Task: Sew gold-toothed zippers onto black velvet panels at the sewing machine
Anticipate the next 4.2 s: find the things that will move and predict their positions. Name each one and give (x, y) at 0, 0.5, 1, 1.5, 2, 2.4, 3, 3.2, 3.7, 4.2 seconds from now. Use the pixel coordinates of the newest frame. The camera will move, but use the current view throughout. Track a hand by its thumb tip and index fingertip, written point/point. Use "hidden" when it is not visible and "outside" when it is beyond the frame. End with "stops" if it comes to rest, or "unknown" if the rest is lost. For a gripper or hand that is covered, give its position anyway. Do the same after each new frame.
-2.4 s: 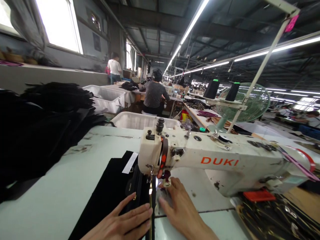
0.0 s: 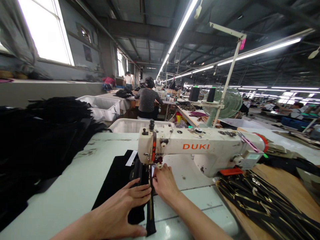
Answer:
black velvet panel with leather tab: (120, 183) (121, 181) (122, 182) (119, 184) (122, 175) (122, 173) (122, 168) (123, 165) stops
gold-toothed black zipper: (150, 197) (151, 196) (149, 196) (150, 196) (149, 185) (149, 184) (149, 182) (149, 179) (149, 175) (149, 175)
left hand: (143, 237)/(157, 197) (146, 234)/(158, 197) (146, 232)/(157, 200) (145, 236)/(156, 198) (143, 219)/(157, 189) (141, 216)/(152, 181) (141, 212)/(150, 181) (140, 205)/(149, 178) (141, 202)/(149, 175) (143, 198)/(150, 175)
right hand: (156, 177)/(154, 177) (156, 171)/(155, 172) (156, 171)/(154, 170) (159, 174)/(153, 170) (156, 183)/(147, 176) (157, 183)/(147, 179) (157, 185)/(147, 181) (157, 184)/(148, 177) stops

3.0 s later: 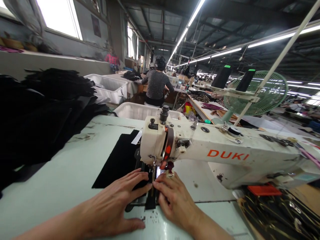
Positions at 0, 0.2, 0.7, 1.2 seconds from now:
black velvet panel with leather tab: (120, 163) (122, 159) stops
gold-toothed black zipper: (152, 187) (152, 182) (152, 176) (153, 178)
left hand: (139, 226)/(153, 184) (138, 215)/(152, 180) (140, 211)/(153, 177) (143, 209)/(155, 178)
right hand: (162, 193)/(150, 185) (162, 191)/(151, 181) (162, 190)/(152, 176) (163, 189)/(151, 177)

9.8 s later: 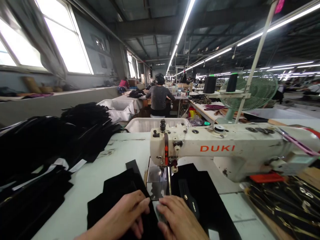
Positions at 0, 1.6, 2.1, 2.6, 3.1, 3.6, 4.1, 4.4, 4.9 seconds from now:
black velvet panel with leather tab: (202, 203) (205, 218) (200, 208) (196, 198) (192, 189) (191, 184) (190, 182) (190, 181) (192, 194)
gold-toothed black zipper: (170, 190) (172, 213) (169, 204) (167, 197) (164, 189) (165, 187) (164, 187) (164, 187) (166, 199)
plain black velvet panel: (120, 208) (107, 228) (145, 211) (143, 200) (139, 192) (140, 187) (138, 188) (139, 188) (138, 203)
left hand: (149, 199)/(144, 213) (121, 188)/(125, 190) (154, 178)/(161, 173) (161, 195)/(165, 182) (160, 201)/(163, 183) (160, 197)/(166, 179) (158, 199)/(165, 182) (159, 199)/(165, 181) (162, 201)/(166, 181)

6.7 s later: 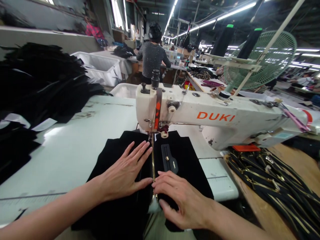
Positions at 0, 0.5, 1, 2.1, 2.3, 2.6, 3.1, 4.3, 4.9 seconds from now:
black velvet panel with leather tab: (181, 173) (180, 173) (179, 163) (177, 152) (177, 151) (178, 151) (180, 170) stops
gold-toothed black zipper: (153, 167) (152, 167) (152, 159) (151, 152) (151, 153) (151, 154) (152, 162) (153, 159) (152, 165)
plain black velvet panel: (119, 177) (117, 179) (120, 164) (122, 151) (122, 152) (122, 151) (115, 172) (108, 176) (107, 177)
left hand: (150, 178)/(153, 149) (148, 175)/(153, 152) (147, 175)/(154, 151) (145, 165)/(154, 144) (145, 169)/(153, 145) (145, 169)/(153, 144) (144, 204)/(149, 173) (128, 191)/(139, 174) (130, 201)/(145, 184)
right hand: (162, 201)/(150, 200) (157, 204)/(146, 201) (154, 174)/(149, 168) (158, 155)/(150, 146) (160, 155)/(150, 145) (158, 156)/(150, 145) (150, 190)/(151, 163) (164, 181)/(156, 184) (156, 190)/(147, 192)

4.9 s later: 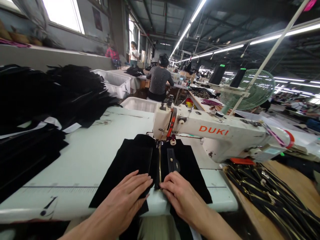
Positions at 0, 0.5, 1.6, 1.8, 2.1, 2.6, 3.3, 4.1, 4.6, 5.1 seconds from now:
black velvet panel with leather tab: (185, 175) (183, 170) (184, 171) (185, 170) (185, 173) (186, 174) (187, 174) (187, 172) (184, 165) (181, 159)
gold-toothed black zipper: (160, 168) (161, 166) (160, 165) (160, 164) (160, 167) (161, 170) (161, 168) (162, 168) (160, 162) (159, 156)
left hand: (144, 195)/(156, 183) (147, 193)/(155, 180) (136, 185)/(154, 174) (138, 188)/(156, 180) (157, 193)/(161, 192) (143, 202)/(150, 180) (143, 199)/(157, 189) (148, 202)/(162, 193) unknown
right hand: (164, 191)/(156, 192) (164, 182)/(163, 187) (166, 180)/(159, 182) (165, 182)/(158, 183) (164, 182)/(157, 183) (162, 196)/(156, 190) (166, 197)/(155, 188) (165, 189)/(157, 187) unknown

